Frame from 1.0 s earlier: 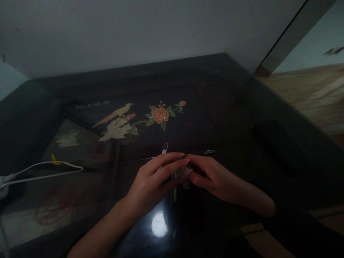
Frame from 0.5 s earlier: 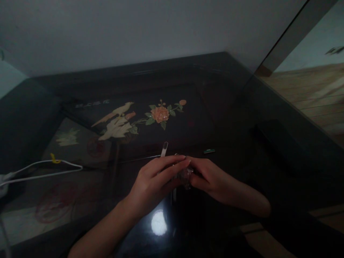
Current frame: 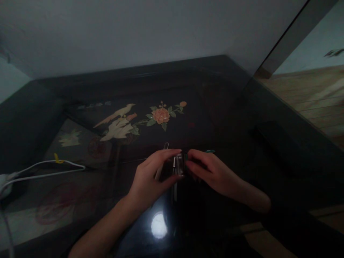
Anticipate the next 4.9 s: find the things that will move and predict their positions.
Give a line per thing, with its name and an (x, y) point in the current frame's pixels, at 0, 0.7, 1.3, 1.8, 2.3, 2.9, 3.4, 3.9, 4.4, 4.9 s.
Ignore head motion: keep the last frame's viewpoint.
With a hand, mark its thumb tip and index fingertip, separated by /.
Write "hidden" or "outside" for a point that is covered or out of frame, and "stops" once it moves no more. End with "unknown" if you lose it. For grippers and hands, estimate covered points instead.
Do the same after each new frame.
clear plastic cartridge case: (179, 165) (165, 150) (154, 151) stops
green and black razor cartridge: hidden hidden (189, 164) hidden hidden (185, 182) (178, 159) (179, 166) (179, 166) (178, 159)
left hand: (179, 172)/(179, 154) (164, 150)/(166, 142) (145, 149)/(148, 142) (164, 154)/(169, 149) (186, 199)/(194, 179) (186, 197)/(191, 174) (173, 159)/(182, 155) (181, 166)/(185, 157) (178, 164)/(182, 158) (172, 165)/(173, 153)
right hand: (183, 163)/(190, 171) (192, 164)/(198, 170) (193, 167)/(195, 170) (190, 161)/(190, 162) (191, 180)/(189, 183) (188, 184)/(187, 177) (187, 166)/(184, 161) (187, 164)/(183, 165) (185, 167)/(184, 167) (182, 164)/(184, 167)

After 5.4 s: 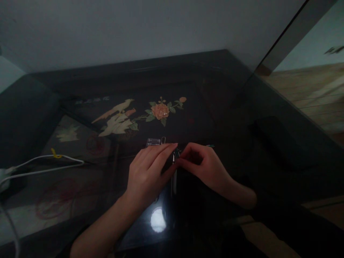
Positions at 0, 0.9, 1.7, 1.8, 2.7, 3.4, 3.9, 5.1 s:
chrome and black razor handle: (174, 176) (174, 176) (181, 157) (184, 155) (190, 151) (189, 153) (189, 153) (184, 159)
green and black razor cartridge: (176, 154) (173, 157) (175, 156) (171, 155) (179, 160) (179, 161) (179, 162) (169, 161)
left hand: (175, 161)/(179, 146) (177, 165)/(174, 149) (181, 165)/(176, 147) (177, 165)/(172, 145) (177, 168)/(179, 150) (179, 168)/(179, 152) (179, 169)/(181, 154) (177, 175)/(170, 147)
right hand: (174, 161)/(180, 162) (174, 165)/(180, 161) (175, 155)/(177, 146) (177, 153)/(178, 145) (176, 162)/(179, 161) (178, 163)/(180, 164) (177, 164)/(181, 165) (187, 162)/(178, 160)

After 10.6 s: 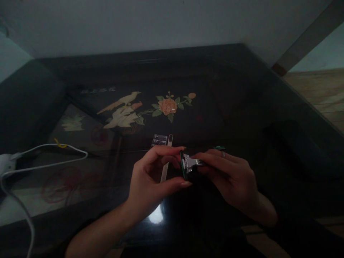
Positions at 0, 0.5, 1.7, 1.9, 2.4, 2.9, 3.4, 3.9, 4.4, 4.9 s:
clear plastic cartridge case: (160, 140) (160, 140) (160, 140) (160, 140) (160, 140) (160, 140) (160, 140) (160, 144) (159, 138) (188, 157)
chrome and black razor handle: (197, 163) (197, 162) (193, 157) (195, 155) (190, 173) (187, 173) (203, 161) (208, 161) stops
green and black razor cartridge: (183, 166) (184, 164) (175, 155) (176, 146) (178, 142) (176, 145) (189, 134) (199, 137) (205, 138) (205, 138)
green and black razor cartridge: (219, 148) (219, 148) (219, 148) (219, 148) (219, 148) (219, 148) (219, 148) (219, 148) (219, 148) (225, 152)
left hand: (194, 185)/(182, 153) (193, 181)/(183, 150) (187, 168)/(175, 144) (187, 162)/(171, 139) (182, 152)/(181, 144) (181, 150)/(181, 145) (152, 131)/(153, 121) (158, 152)/(160, 131) (161, 146)/(157, 128) (190, 171)/(184, 143)
right hand: (199, 165)/(190, 161) (199, 164)/(191, 161) (193, 163)/(192, 152) (192, 160)/(190, 153) (186, 167)/(180, 163) (183, 174)/(182, 165) (196, 158)/(192, 147) (203, 159)/(200, 151) (226, 145)/(223, 141) (222, 148)/(219, 147)

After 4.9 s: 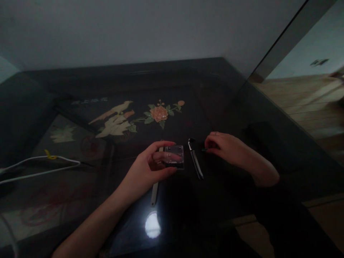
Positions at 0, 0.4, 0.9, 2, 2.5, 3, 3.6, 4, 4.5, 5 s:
clear plastic cartridge case: (174, 156) (177, 159) (178, 159) (181, 164) (182, 164) (183, 165) (184, 164) (181, 159) (182, 160) (181, 157)
green and black razor cartridge: (205, 150) (205, 148) (194, 150) (182, 163) (183, 164) (183, 162) (183, 162) (180, 160) stops
left hand: (178, 170)/(173, 146) (181, 173)/(176, 148) (182, 174)/(177, 149) (182, 179)/(183, 153) (183, 178)/(184, 153) (181, 179)/(185, 155) (184, 178)/(182, 152) (184, 176)/(179, 147) (182, 175)/(179, 147) (181, 176)/(177, 145)
right hand: (208, 149)/(207, 148) (204, 147)/(204, 146) (197, 149)/(189, 148) (184, 162)/(181, 168) (184, 160)/(182, 164) (182, 161)/(188, 157) (187, 155)/(188, 150) (185, 158)/(181, 147) (188, 157)/(181, 148) (189, 162)/(181, 165)

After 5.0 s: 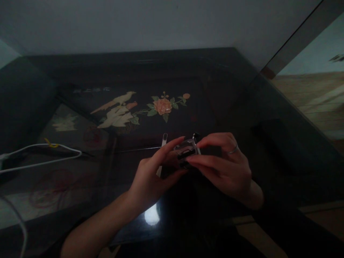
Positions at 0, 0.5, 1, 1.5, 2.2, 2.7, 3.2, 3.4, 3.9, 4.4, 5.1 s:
clear plastic cartridge case: (187, 153) (187, 154) (187, 152) (195, 144) (242, 143) (241, 143) (234, 144) (237, 143) (239, 144) hidden hidden
chrome and black razor handle: (197, 140) (197, 140) (197, 140) (197, 140) (197, 140) (211, 159) (226, 153) (231, 152) (229, 151) (225, 151) (225, 151)
green and black razor cartridge: (197, 135) (197, 135) (197, 135) (197, 135) (197, 135) (199, 135) (215, 131) (225, 133) stops
green and black razor cartridge: (187, 153) (187, 154) (186, 153) (195, 145) (242, 143) (241, 143) (234, 144) (237, 143) (239, 144) hidden hidden
slim white flat-handled tool: (160, 170) (160, 170) (160, 170) (160, 170) (160, 170) (160, 170) (160, 170) (160, 170) (160, 170) (166, 171) (221, 154)
left hand: (186, 173)/(183, 140) (185, 171)/(184, 141) (187, 168)/(181, 136) (185, 164)/(181, 134) (194, 165)/(201, 159) (204, 159)/(203, 154) (221, 157)/(221, 151) (226, 154)/(225, 149) (232, 153)/(228, 144) (162, 161)/(153, 172) (214, 145)/(204, 150)
right hand: (196, 159)/(187, 162) (194, 158)/(188, 164) (187, 168)/(183, 134) (196, 154)/(191, 135) (242, 151)/(238, 137) (242, 153)/(236, 136) (237, 152)/(230, 137) (239, 152)/(232, 137) (241, 153)/(234, 137) (229, 141)/(230, 146) (220, 143)/(223, 147)

